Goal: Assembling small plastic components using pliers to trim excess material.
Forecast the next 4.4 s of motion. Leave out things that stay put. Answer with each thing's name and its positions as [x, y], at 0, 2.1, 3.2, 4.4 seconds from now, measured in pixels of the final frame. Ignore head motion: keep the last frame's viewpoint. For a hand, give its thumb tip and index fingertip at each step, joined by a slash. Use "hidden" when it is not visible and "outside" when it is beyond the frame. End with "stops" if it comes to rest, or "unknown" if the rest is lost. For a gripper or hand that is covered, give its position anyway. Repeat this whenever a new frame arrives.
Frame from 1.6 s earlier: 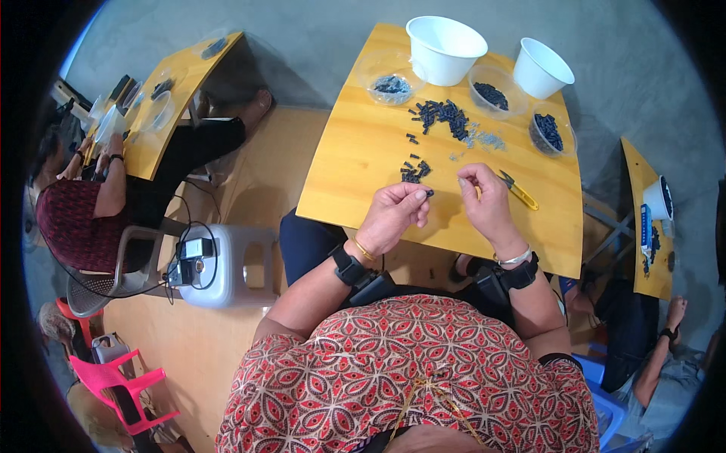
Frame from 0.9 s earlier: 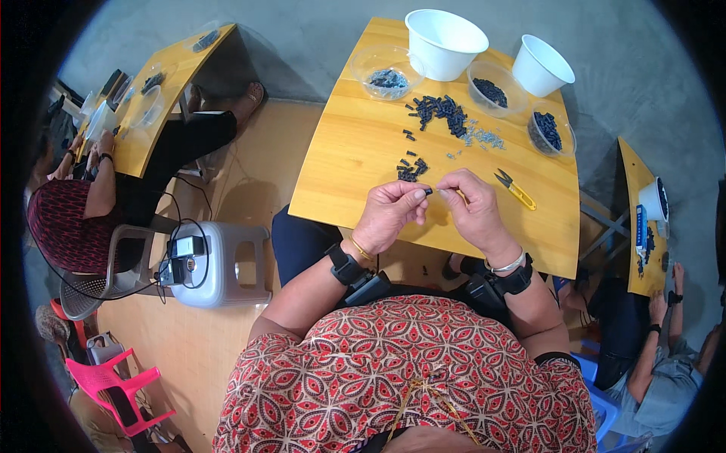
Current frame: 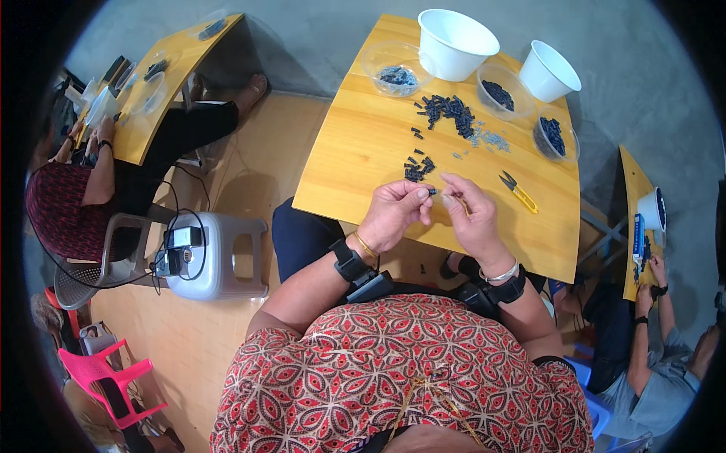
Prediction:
small black plastic tube piece: [431, 191] [432, 194] [439, 208] [448, 207]
small black plastic connector: hidden [453, 185] [443, 209] [451, 209]
left hand: [420, 192]/[429, 193] [425, 199]/[432, 194] [429, 208]/[435, 205] [445, 211]/[445, 208]
right hand: [443, 200]/[442, 183] [455, 180]/[452, 178] [443, 212]/[442, 209] [451, 219]/[453, 215]

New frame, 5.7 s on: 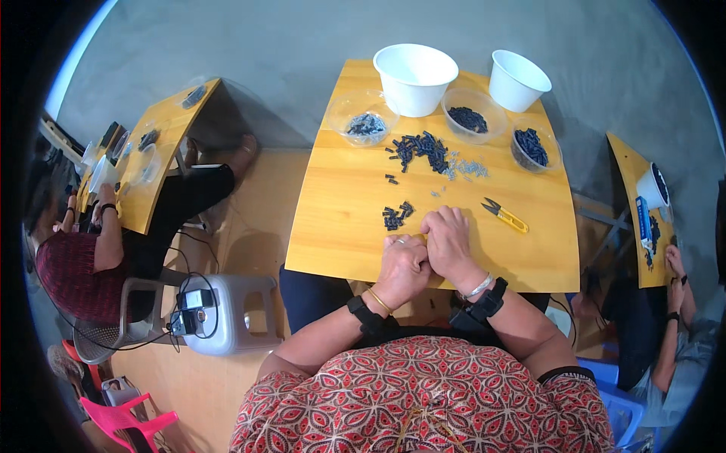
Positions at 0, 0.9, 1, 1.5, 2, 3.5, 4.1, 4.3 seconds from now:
left hand: [425, 263]/[422, 266] [424, 239]/[429, 246] [422, 241]/[427, 247] [423, 246]/[424, 248] [395, 249]/[364, 205] unknown
right hand: [429, 233]/[425, 233] [440, 243]/[440, 237] [443, 241]/[441, 235] [449, 238]/[448, 233] [519, 149]/[521, 143] [394, 161]/[396, 137] [395, 191]/[391, 165] [397, 200]/[393, 174]

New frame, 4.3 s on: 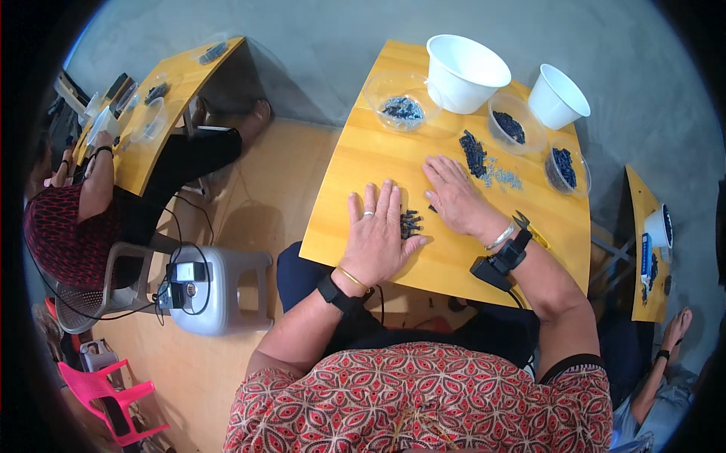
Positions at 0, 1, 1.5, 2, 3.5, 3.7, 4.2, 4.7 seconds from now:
tiny grey plastic insert: hidden [479, 225] [479, 225] [479, 225] [634, 157] hidden hidden hidden
right hand: [428, 197]/[428, 168] [491, 225]/[489, 217] [439, 252]/[441, 248] [489, 226]/[491, 220] [617, 159]/[625, 148] [555, 86]/[561, 70] [486, 196]/[485, 189] [489, 199]/[491, 197]

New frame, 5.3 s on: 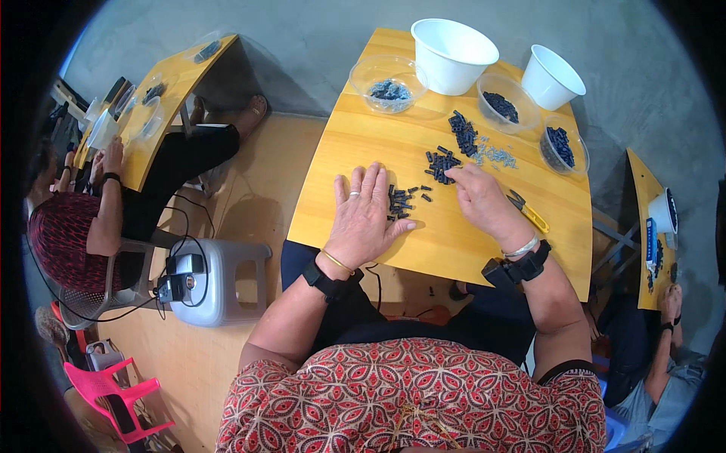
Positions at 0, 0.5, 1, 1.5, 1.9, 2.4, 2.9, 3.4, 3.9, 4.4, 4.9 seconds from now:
small black plastic tube piece: hidden [447, 207] [444, 206] [447, 199] [448, 217] [447, 246] [457, 262] [450, 257] [450, 252] [456, 258] [458, 262]
left hand: [412, 226]/[379, 172] [411, 225]/[378, 169] [441, 217]/[434, 208] [444, 211]/[436, 207] [440, 212]/[435, 209] [440, 252]/[451, 248] [447, 270]/[464, 256] [443, 264]/[454, 255] [430, 257]/[439, 248] [439, 264]/[448, 250] [445, 269]/[451, 260]
right hand: [461, 189]/[449, 176] [465, 218]/[454, 206] [487, 228]/[483, 224] [485, 227]/[480, 221] [482, 227]/[478, 221] [487, 227]/[484, 222] [474, 262]/[474, 256] [477, 266]/[479, 260] [475, 269]/[480, 265] [476, 264]/[479, 262] [473, 271]/[474, 271]

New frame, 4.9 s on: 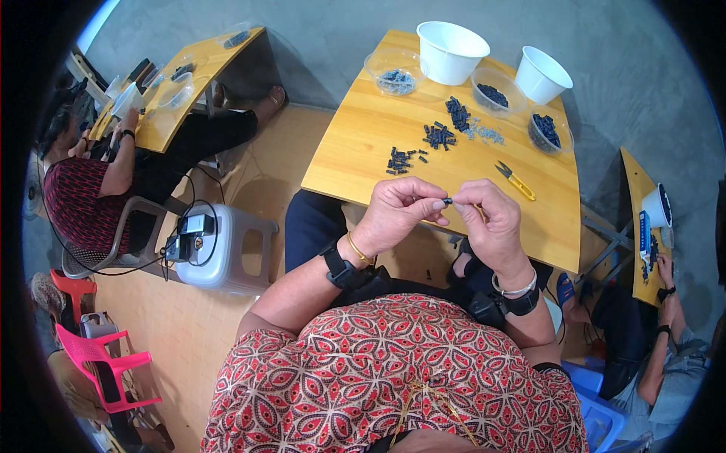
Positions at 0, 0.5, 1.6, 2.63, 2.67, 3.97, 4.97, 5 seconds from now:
small black plastic tube piece: [447, 200] [441, 195] [427, 190] [422, 178] [422, 179] [427, 191] stops
small black plastic connector: hidden hidden hidden [447, 174] [446, 174] [432, 191] stops
left hand: [435, 206]/[441, 199] [430, 200]/[436, 195] [418, 193]/[421, 190] [412, 182]/[418, 179] [411, 181]/[417, 177] [419, 193]/[423, 188] stops
right hand: [459, 206]/[459, 202] [459, 207]/[457, 188] [457, 155]/[458, 152] [451, 176]/[450, 176] [449, 176]/[449, 176] [436, 191]/[438, 194] stops

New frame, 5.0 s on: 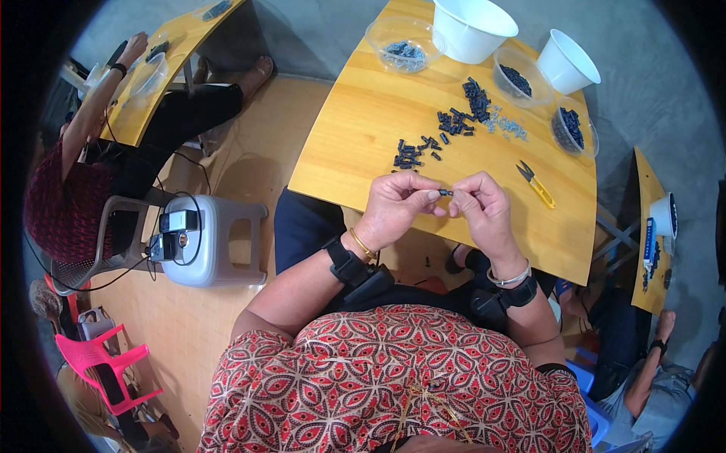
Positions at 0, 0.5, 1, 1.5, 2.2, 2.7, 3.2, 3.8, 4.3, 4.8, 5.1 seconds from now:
small black plastic tube piece: [441, 193] [444, 198] [440, 191] [442, 190] [439, 190] [439, 190] [440, 194] [443, 190] [452, 188] [458, 194] [455, 199]
left hand: [432, 195]/[437, 190] [435, 202]/[439, 199] [431, 193]/[436, 190] [431, 194]/[435, 190] [429, 193]/[435, 189] [428, 193]/[435, 188] [431, 195]/[437, 191] [432, 192]/[437, 187] [445, 194]/[450, 184] [452, 201]/[453, 196] [454, 204]/[456, 201]
right hand: [455, 194]/[457, 197] [453, 199]/[458, 205] [450, 196]/[451, 200] [456, 192]/[456, 196] [452, 192]/[455, 196] [450, 193]/[453, 196] [449, 195]/[451, 198] [463, 194]/[455, 192] [457, 203]/[457, 198] [466, 207]/[465, 206] [479, 201]/[473, 197]

